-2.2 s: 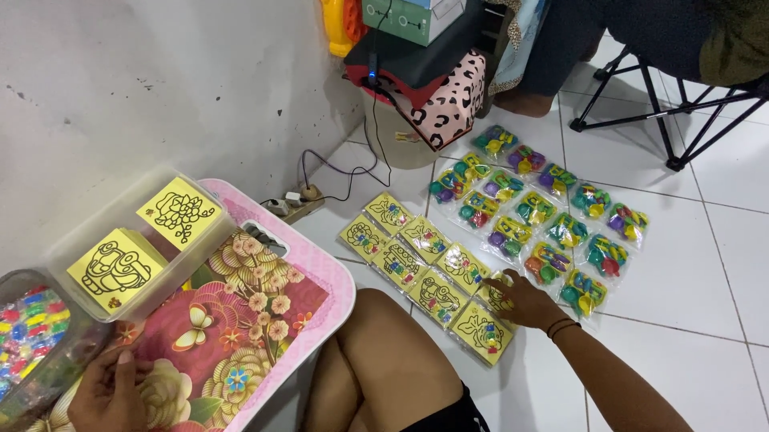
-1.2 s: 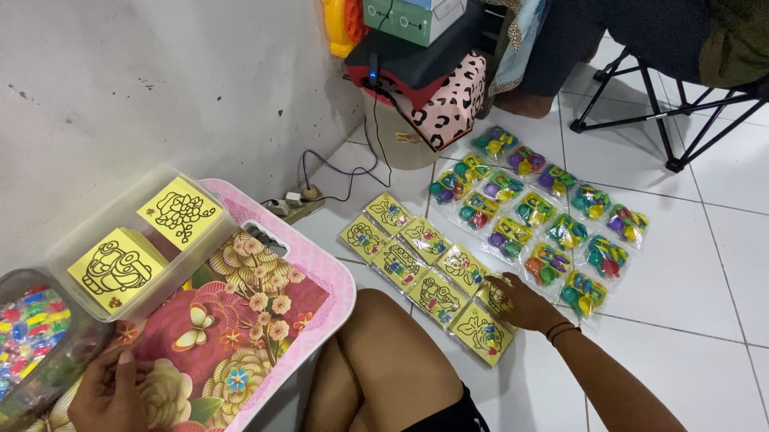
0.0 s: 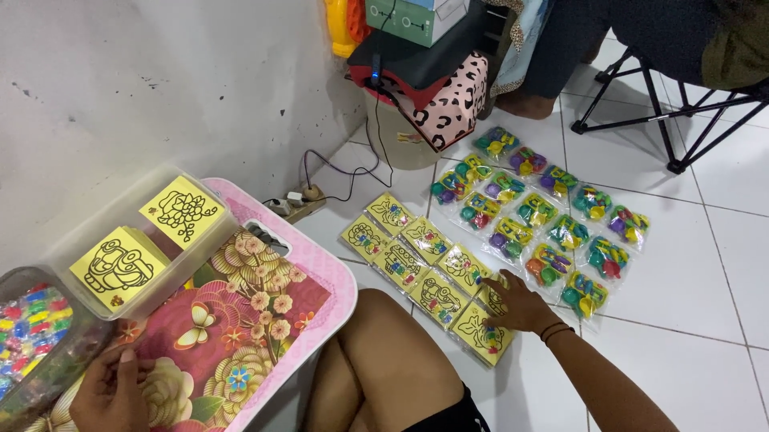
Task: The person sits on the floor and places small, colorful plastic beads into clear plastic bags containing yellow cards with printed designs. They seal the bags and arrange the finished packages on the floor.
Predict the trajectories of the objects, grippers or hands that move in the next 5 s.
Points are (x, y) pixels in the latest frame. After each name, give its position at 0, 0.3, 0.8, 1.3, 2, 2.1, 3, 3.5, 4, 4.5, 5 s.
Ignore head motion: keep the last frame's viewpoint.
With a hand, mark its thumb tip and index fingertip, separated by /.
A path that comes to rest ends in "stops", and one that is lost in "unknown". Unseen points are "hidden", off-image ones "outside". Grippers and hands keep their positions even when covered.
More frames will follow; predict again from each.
left hand: (129, 357)/(132, 353) (128, 358)/(131, 354) (128, 372)/(132, 358) (112, 397)/(110, 377) (35, 417)/(48, 390) outside outside outside outside outside (125, 403)/(134, 382)
right hand: (485, 324)/(483, 280) (488, 296)/(488, 265) (283, 312)/(268, 303) (114, 395)/(120, 379) (160, 358)/(182, 346) (160, 352)/(186, 341) (183, 316)/(130, 299) (185, 327)/(129, 329) (190, 326)/(163, 326) (163, 344)/(158, 345) (171, 313)/(174, 328)

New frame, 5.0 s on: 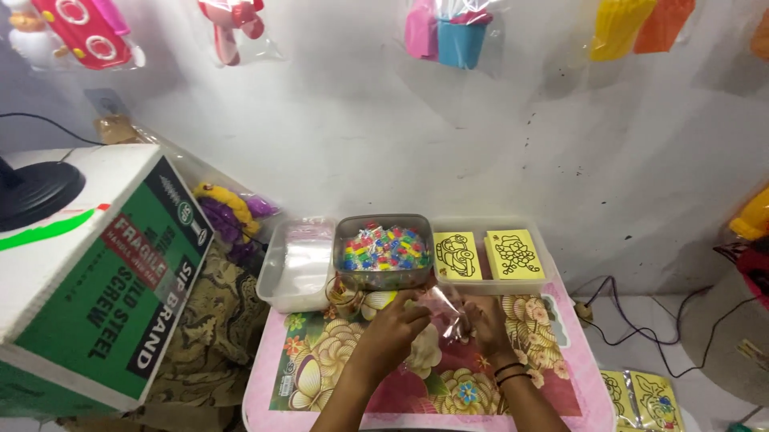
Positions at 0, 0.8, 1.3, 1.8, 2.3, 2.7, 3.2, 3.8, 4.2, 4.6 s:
clear plastic bag: (446, 311) (447, 308) (453, 313) (447, 336) (440, 328) (442, 314) (435, 306) (440, 308) (438, 310) (433, 310)
left hand: (413, 328)/(427, 322) (428, 307)/(444, 296) (445, 286)/(479, 299) (437, 290)/(441, 319) (406, 299)/(442, 314) (420, 328)/(423, 319) (406, 314)/(410, 316) (412, 324)/(407, 310) (409, 318)/(413, 316) (405, 309)/(410, 311)
right hand: (467, 301)/(452, 309) (462, 318)/(460, 333) (455, 322)/(450, 326) (452, 320)/(458, 337) (458, 315)/(455, 325) (474, 297)/(468, 297) (462, 297)/(453, 305) stops

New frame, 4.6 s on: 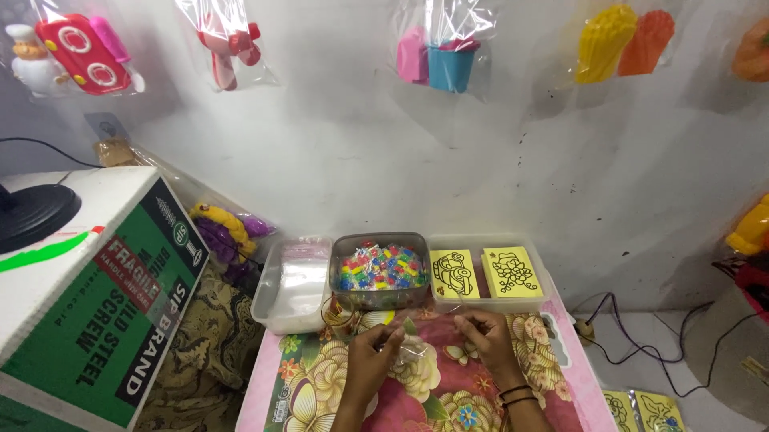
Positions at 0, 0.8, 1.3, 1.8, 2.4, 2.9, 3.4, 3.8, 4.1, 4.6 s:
clear plastic bag: (427, 336) (430, 331) (431, 333) (433, 339) (432, 326) (433, 331) (433, 329) (434, 327) (437, 324) (434, 320)
left hand: (402, 332)/(408, 334) (408, 339)/(411, 343) (386, 324)/(408, 345) (399, 336)/(412, 348) (400, 328)/(405, 343) (405, 336)/(409, 337) (405, 331)/(409, 333) (412, 332)/(416, 329) (404, 323)/(410, 324) (404, 316)/(409, 335)
right hand: (458, 321)/(454, 329) (464, 319)/(454, 326) (472, 309)/(453, 320) (478, 306)/(456, 320) (472, 307)/(455, 323) (471, 309)/(455, 325) (463, 316)/(449, 317) (467, 312)/(453, 317) (478, 312)/(460, 310) (485, 295)/(482, 290)

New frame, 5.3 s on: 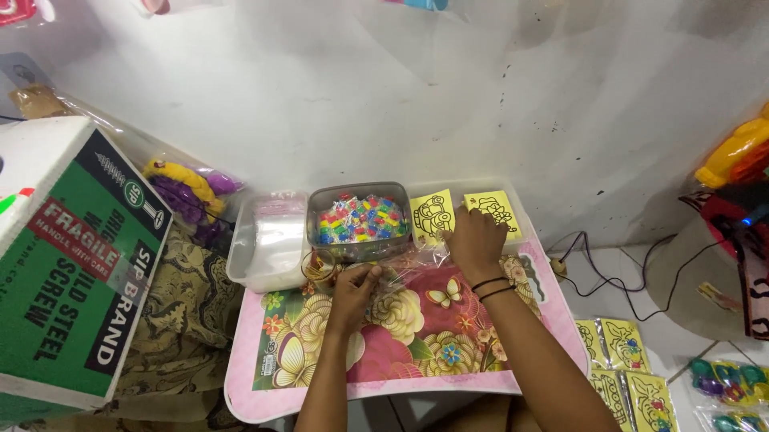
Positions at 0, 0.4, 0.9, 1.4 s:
clear plastic bag: (411, 264) (413, 269) (413, 282) (409, 279)
yellow card with car drawing: (434, 217) (432, 211) (474, 263) (472, 265)
left hand: (379, 265)/(393, 274) (381, 266)/(391, 283) (384, 278)/(389, 298) (376, 271)/(375, 298)
right hand: (444, 232)/(461, 223) (446, 227)/(459, 223) (475, 275)/(489, 223) (490, 263)/(502, 242)

